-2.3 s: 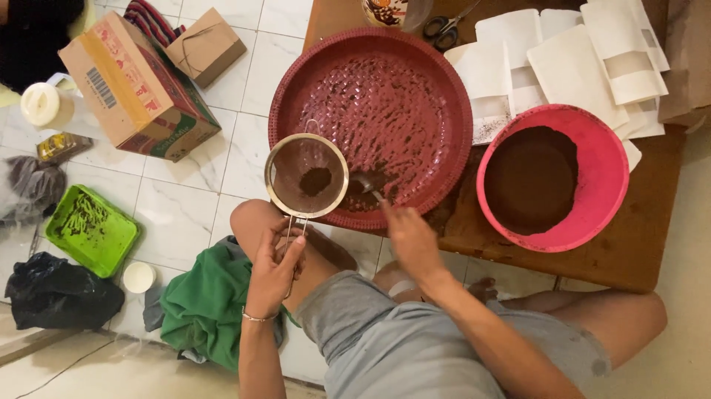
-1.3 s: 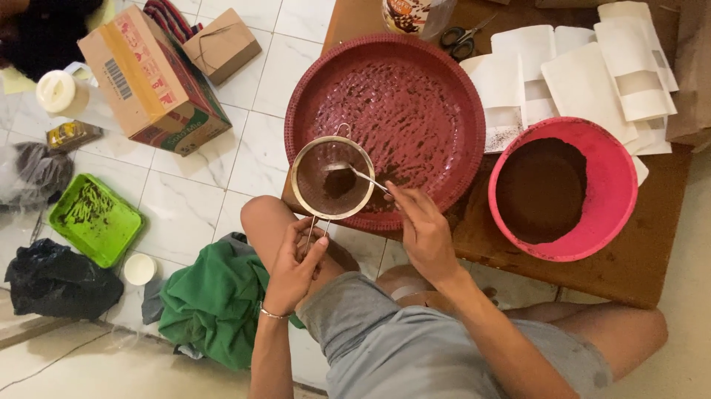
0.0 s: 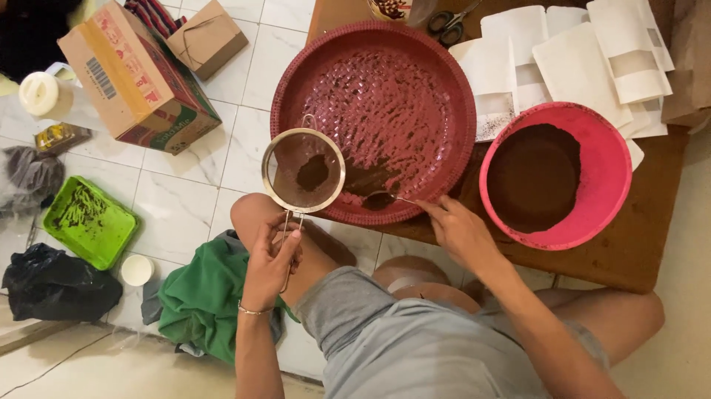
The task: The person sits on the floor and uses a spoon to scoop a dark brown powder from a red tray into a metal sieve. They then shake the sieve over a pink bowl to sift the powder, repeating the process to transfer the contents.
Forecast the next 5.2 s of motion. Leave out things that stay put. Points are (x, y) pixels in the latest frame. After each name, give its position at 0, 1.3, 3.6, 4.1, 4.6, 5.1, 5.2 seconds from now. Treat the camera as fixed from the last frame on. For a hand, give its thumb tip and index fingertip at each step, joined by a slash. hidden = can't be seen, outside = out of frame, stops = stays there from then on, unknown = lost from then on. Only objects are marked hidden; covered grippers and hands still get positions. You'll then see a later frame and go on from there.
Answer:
metal sieve: (303, 171) (323, 182) (454, 145) (443, 148) (493, 115) (582, 54) (612, 74)
metal spoon: (400, 199) (400, 173) stops
left hand: (294, 233)/(290, 215) (312, 241)/(308, 224) (426, 218)/(417, 190) (418, 215)/(410, 189) (461, 181)/(449, 156) (505, 136)/(509, 92) (522, 139)/(529, 100)
right hand: (435, 217)/(415, 202) (429, 201)/(418, 181) unknown

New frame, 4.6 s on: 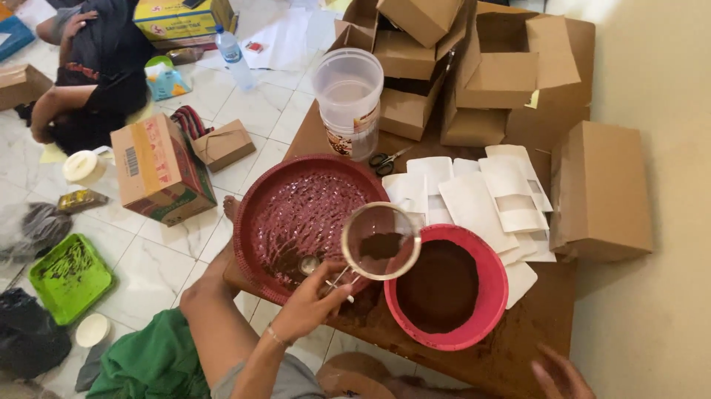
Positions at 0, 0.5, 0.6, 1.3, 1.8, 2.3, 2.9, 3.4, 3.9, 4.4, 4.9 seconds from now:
metal sieve: (381, 242) (426, 212) (443, 227) (473, 229) (469, 245) (474, 245) (476, 260) (484, 262) (482, 246) (481, 258) (484, 247)
left hand: (348, 288)/(349, 267) (373, 257)/(382, 228) (381, 261)/(392, 235) (404, 251)/(414, 228) (403, 253)/(410, 231) (406, 256)/(414, 235) (407, 262)/(415, 242) (424, 255)/(426, 239) stops
right hand: (527, 361)/(532, 341) (515, 236)/(525, 199) (514, 237)/(523, 199) (542, 241)/(534, 203) (538, 247)/(530, 203) (544, 260)/(532, 212) (546, 272)/(532, 216) (555, 280)/(543, 222) (549, 277)/(540, 224) (533, 263)/(534, 227) (545, 268)/(542, 232)

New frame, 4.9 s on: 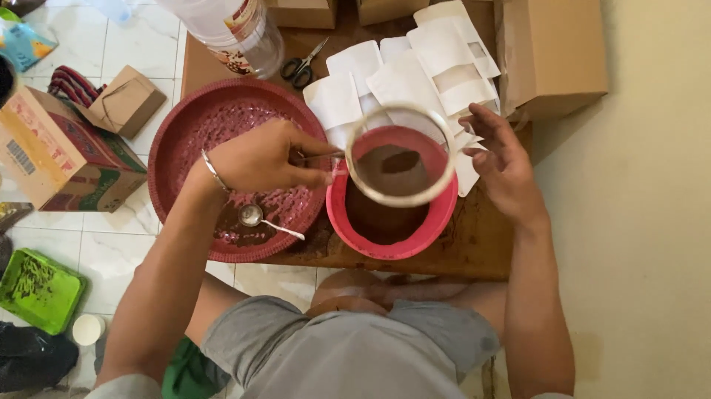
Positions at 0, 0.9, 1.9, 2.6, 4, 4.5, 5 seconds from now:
metal sieve: (400, 154) (425, 159) (426, 174) (166, 217) (182, 163) (133, 182) (124, 198)
metal spoon: (273, 225) (273, 225) (273, 225) (273, 225) (275, 237) (243, 215) (226, 197)
round dark red tray: (239, 170) (239, 170) (239, 170) (239, 170) (268, 172) (255, 165) (238, 163)
left hand: (328, 190)/(339, 167) (352, 182)/(362, 153) (354, 186)/(362, 160) (195, 271)/(176, 269) (201, 207)/(180, 209) (178, 204)/(162, 203) (166, 215)/(150, 221)
right hand: (473, 156)/(471, 108) (498, 158)/(492, 109) (497, 159)/(490, 116) (306, 274)/(320, 245) (306, 242)/(315, 258) (289, 232)/(284, 212) (280, 211)/(266, 198)

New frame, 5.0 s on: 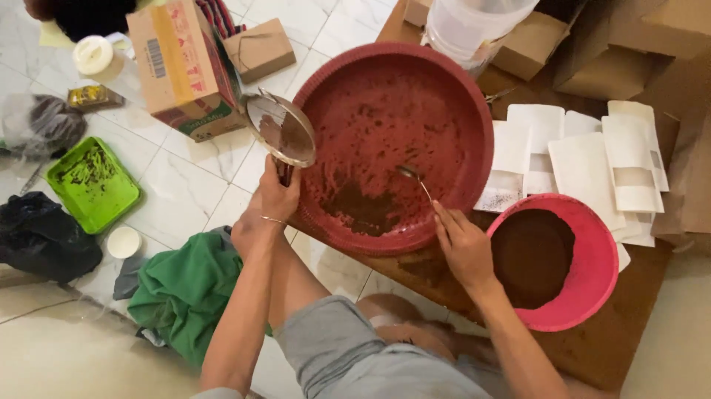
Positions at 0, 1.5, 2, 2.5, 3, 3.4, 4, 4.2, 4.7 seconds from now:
metal sieve: (279, 130) (290, 123) (295, 123) (298, 125) (291, 129) (292, 127) (290, 128) stops
metal spoon: (422, 186) (386, 213) (367, 216) (372, 206) (403, 221) (386, 189) (410, 219) (442, 197) (448, 221)
left hand: (305, 165)/(289, 163) (307, 169)/(277, 131) (311, 164)/(280, 133) (313, 163)/(282, 127) (311, 172)/(293, 145) (314, 168)/(299, 150) (315, 170)/(298, 154) (313, 167)/(298, 160) (307, 164)/(290, 168)
right hand: (439, 219)/(434, 200) (417, 223)/(400, 214) (404, 230)/(386, 219) (411, 221)/(394, 209) (440, 239)/(427, 229) (417, 217)/(405, 203) (444, 238)/(432, 225) (461, 236)/(450, 217) (453, 262)/(447, 234)

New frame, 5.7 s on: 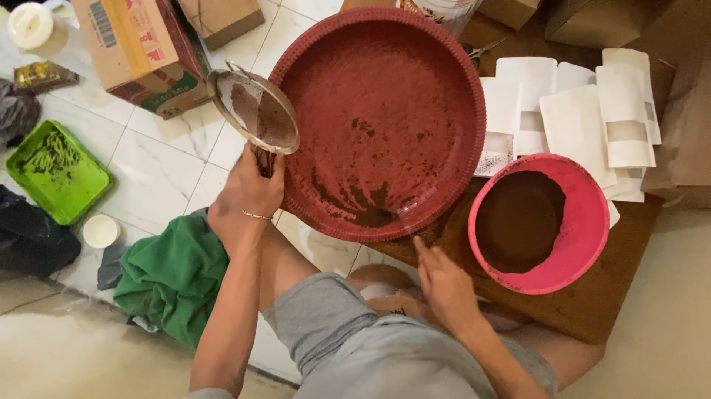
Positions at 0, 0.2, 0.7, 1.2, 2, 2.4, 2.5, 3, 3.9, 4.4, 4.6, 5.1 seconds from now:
metal sieve: (254, 111) (259, 111) (261, 114) (264, 113) (267, 113) (271, 114) (271, 111) (275, 112) (276, 107) (270, 108) (274, 112) (264, 116)
metal spoon: (411, 231) (434, 188) (408, 205) (380, 195) (401, 162) (391, 164) (395, 181) (362, 195) (377, 194) (374, 181) (385, 201) (393, 187)
round dark red tray: (374, 124) (379, 122) (381, 124) (384, 127) (387, 129) (389, 131) (387, 129) (389, 131) (386, 131) stops
left hand: (284, 150)/(265, 159) (286, 154)/(265, 156) (289, 152)/(268, 154) (288, 151)/(259, 131) (288, 155)/(276, 162) (287, 155)/(276, 160) (286, 155)/(275, 160) (287, 154)/(278, 157) (288, 151)/(277, 157) (286, 153)/(274, 160) (286, 154)/(275, 161) (287, 151)/(265, 157)
right hand: (424, 260)/(418, 236) (443, 226)/(440, 200) (427, 237)/(419, 216) (416, 216)/(403, 199) (439, 181)/(422, 167) (426, 190)/(408, 174) (419, 195)/(402, 184) (391, 196)/(376, 188) (418, 198)/(402, 189) (415, 199)/(395, 187) (418, 204)/(404, 196) (424, 205)/(410, 194)

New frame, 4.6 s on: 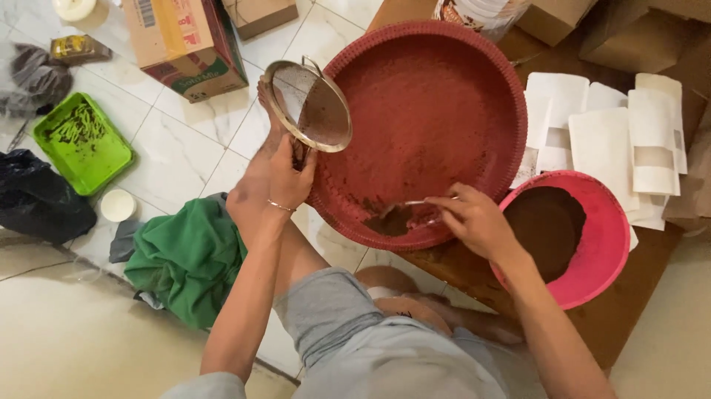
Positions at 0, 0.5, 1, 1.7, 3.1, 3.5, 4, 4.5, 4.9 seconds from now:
metal sieve: (308, 106) (300, 109) (293, 123) (323, 121) (386, 188) (402, 196) (399, 192) (395, 188) (346, 138)
metal spoon: (408, 204) (417, 191) (454, 226) (389, 239) (440, 209) (430, 208) (427, 205) (434, 199) (430, 218)
round dark red tray: (416, 135) (413, 135) (413, 137) (425, 132) (411, 159) stops
left hand: (315, 149)/(304, 155) (318, 145)/(296, 150) (317, 156)/(294, 161) (333, 152)/(308, 169) (368, 236)/(341, 223) (385, 243)/(355, 229) (379, 240)/(352, 232) (373, 235)/(347, 231) (321, 185)/(305, 179)
right hand: (441, 211)/(428, 201) (446, 212)/(434, 199) (463, 251)/(455, 230) (408, 265)/(403, 248) (469, 231)/(455, 219) (454, 233)/(442, 220) (449, 239)/(438, 219) (459, 240)/(448, 216) (453, 253)/(444, 230)

